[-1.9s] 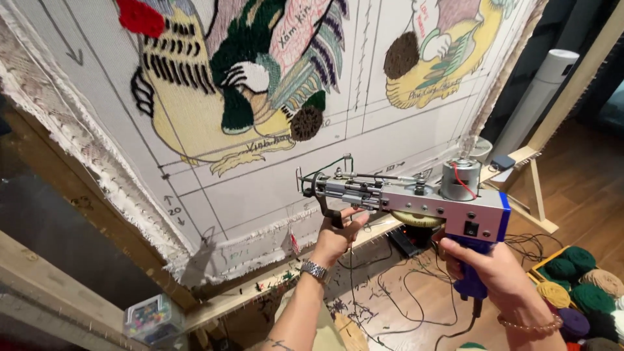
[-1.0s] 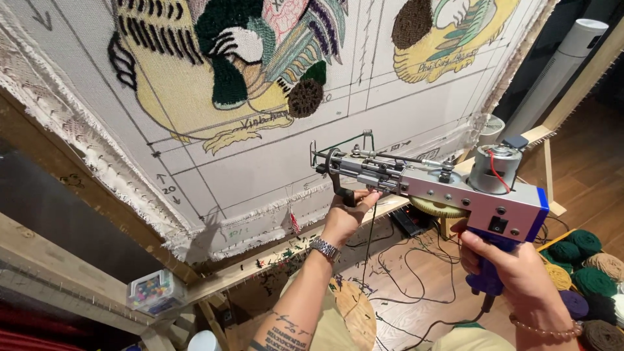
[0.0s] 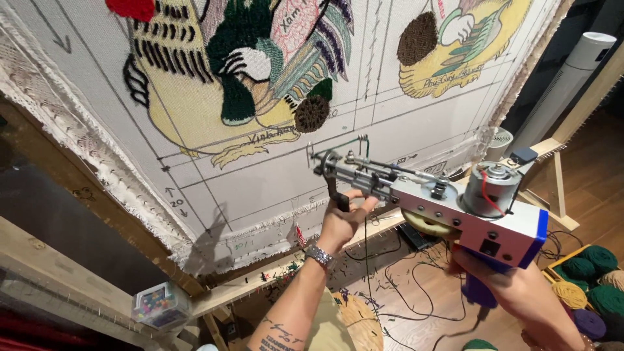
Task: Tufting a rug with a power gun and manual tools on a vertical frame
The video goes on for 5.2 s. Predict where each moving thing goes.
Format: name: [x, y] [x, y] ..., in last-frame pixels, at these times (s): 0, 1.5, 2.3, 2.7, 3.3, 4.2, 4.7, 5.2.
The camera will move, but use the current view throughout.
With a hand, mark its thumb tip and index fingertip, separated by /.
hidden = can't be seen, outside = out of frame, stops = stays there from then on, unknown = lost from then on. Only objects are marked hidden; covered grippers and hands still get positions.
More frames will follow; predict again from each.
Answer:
silver and blue tufting gun threaded with green yarn: [449, 208] [393, 150] [397, 152] [392, 147] [356, 126] [359, 126] [402, 145] [404, 149]
left hand: [376, 198]/[374, 209] [337, 144]/[329, 135] [340, 146]/[332, 137] [337, 143]/[329, 134] [320, 125]/[310, 121] [325, 122]/[315, 119] [347, 149]/[352, 149] [352, 155]/[359, 153]
right hand: [458, 253]/[455, 251] [385, 191]/[383, 181] [395, 192]/[391, 187] [387, 186]/[382, 181] [341, 167]/[341, 161] [346, 165]/[346, 156] [400, 194]/[394, 184] [401, 198]/[399, 184]

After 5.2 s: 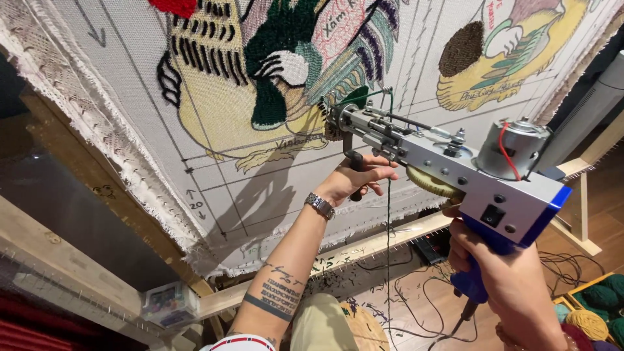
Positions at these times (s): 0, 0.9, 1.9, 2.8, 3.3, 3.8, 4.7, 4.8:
silver and blue tufting gun threaded with green yarn: [454, 171] [419, 150] [434, 153] [493, 175] [485, 176] [459, 169] [447, 158] [443, 156]
left hand: [390, 170]/[395, 168] [371, 149]/[373, 152] [384, 150]/[388, 151] [330, 107]/[320, 103] [332, 123]/[331, 124] [386, 170]/[387, 161] [385, 168]/[384, 155] [383, 165]/[382, 153]
right hand: [455, 228]/[450, 210] [414, 200]/[414, 188] [431, 200]/[425, 187] [495, 231]/[482, 214] [484, 229]/[472, 216] [459, 220]/[452, 206] [447, 210]/[439, 198] [441, 207]/[435, 195]

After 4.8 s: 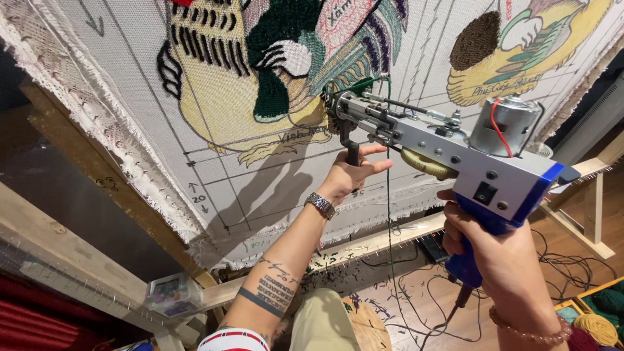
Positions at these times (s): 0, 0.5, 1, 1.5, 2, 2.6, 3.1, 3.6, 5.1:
silver and blue tufting gun threaded with green yarn: [451, 154] [408, 132] [408, 126] [450, 150] [494, 169] [492, 173] [466, 168] [459, 163] [408, 130]
left hand: [388, 163]/[387, 150] [370, 134]/[370, 133] [367, 126]/[368, 123] [392, 155]/[400, 151] [395, 168]/[404, 149] [341, 108]/[342, 111] [393, 174]/[396, 165] [391, 171]/[390, 169] [367, 138]/[368, 133]
right hand: [447, 209]/[441, 195] [403, 179]/[405, 173] [397, 172]/[398, 165] [446, 200]/[440, 188] [492, 226]/[474, 207] [493, 231]/[480, 216] [466, 221]/[454, 204] [458, 216]/[449, 203] [398, 178]/[399, 174]

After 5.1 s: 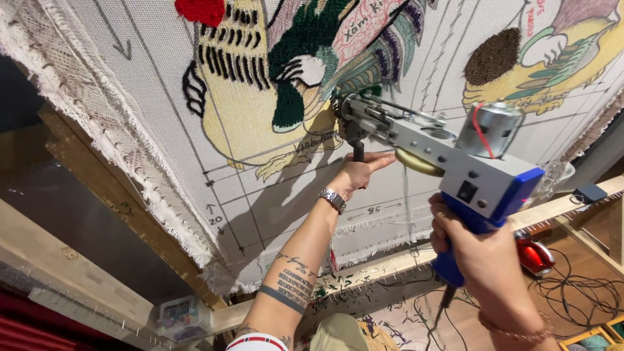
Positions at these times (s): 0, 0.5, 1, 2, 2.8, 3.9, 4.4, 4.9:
silver and blue tufting gun threaded with green yarn: [442, 154] [464, 154] [530, 194] [507, 188] [491, 180] [448, 144] [513, 180] [519, 194]
left hand: [392, 160]/[393, 155] [403, 165]/[410, 160] [444, 192]/[446, 188] [432, 196]/[431, 196] [424, 186]/[428, 180] [400, 147]/[405, 144] [427, 169]/[441, 177] [434, 185]/[436, 190]
right hand: [437, 208]/[437, 202] [460, 212]/[450, 199] [544, 265]/[522, 245] [514, 253]/[499, 240] [489, 242]/[478, 231] [443, 197]/[438, 194] [520, 250]/[501, 229] [527, 261]/[509, 245]

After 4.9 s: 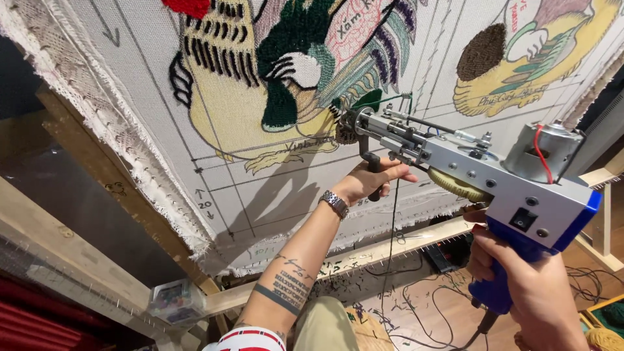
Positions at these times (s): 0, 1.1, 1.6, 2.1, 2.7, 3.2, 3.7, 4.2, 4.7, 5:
silver and blue tufting gun threaded with green yarn: [480, 174] [419, 140] [420, 132] [437, 137] [506, 172] [509, 180] [480, 172] [452, 158] [417, 150] [416, 146]
left hand: [408, 168]/[411, 173] [376, 140]/[381, 151] [374, 130]/[384, 132] [388, 142]/[395, 140] [419, 174]/[427, 164] [423, 178]/[432, 174] [411, 184]/[413, 184] [400, 168]/[406, 162] [380, 151]/[383, 153] [378, 145]/[381, 146]
right hand: [479, 231]/[466, 219] [411, 188]/[409, 183] [406, 180]/[405, 176] [425, 188]/[418, 179] [499, 238]/[501, 239] [504, 245]/[492, 233] [475, 232]/[463, 218] [448, 215]/[441, 201] [409, 197]/[405, 192] [404, 189]/[401, 186]

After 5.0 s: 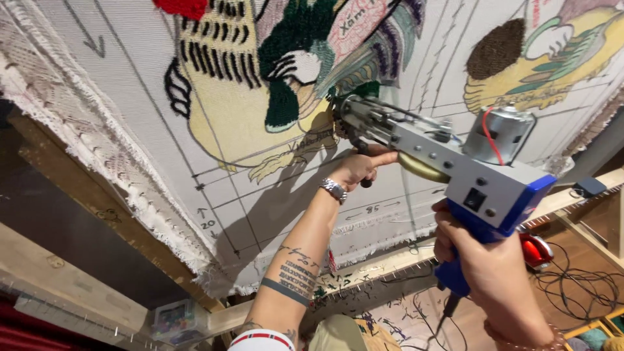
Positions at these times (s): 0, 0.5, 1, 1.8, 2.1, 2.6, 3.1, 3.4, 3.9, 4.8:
silver and blue tufting gun threaded with green yarn: [445, 160] [456, 148] [532, 194] [565, 223] [565, 239] [568, 259] [536, 297] [523, 310] [476, 288] [401, 270]
left hand: [396, 157]/[399, 156] [402, 150]/[409, 144] [447, 189]/[452, 192] [476, 219]/[479, 216] [480, 231]/[471, 241] [481, 253]/[482, 250] [435, 285]/[413, 298] [405, 278]/[407, 292] [383, 282]/[381, 298] [361, 281]/[357, 298]
right hand: [441, 216]/[436, 212] [449, 211]/[441, 204] [548, 272]/[526, 251] [588, 312]/[560, 288] [588, 321]/[560, 298] [590, 336]/[563, 312] [550, 350]/outside outside/[537, 348] outside outside

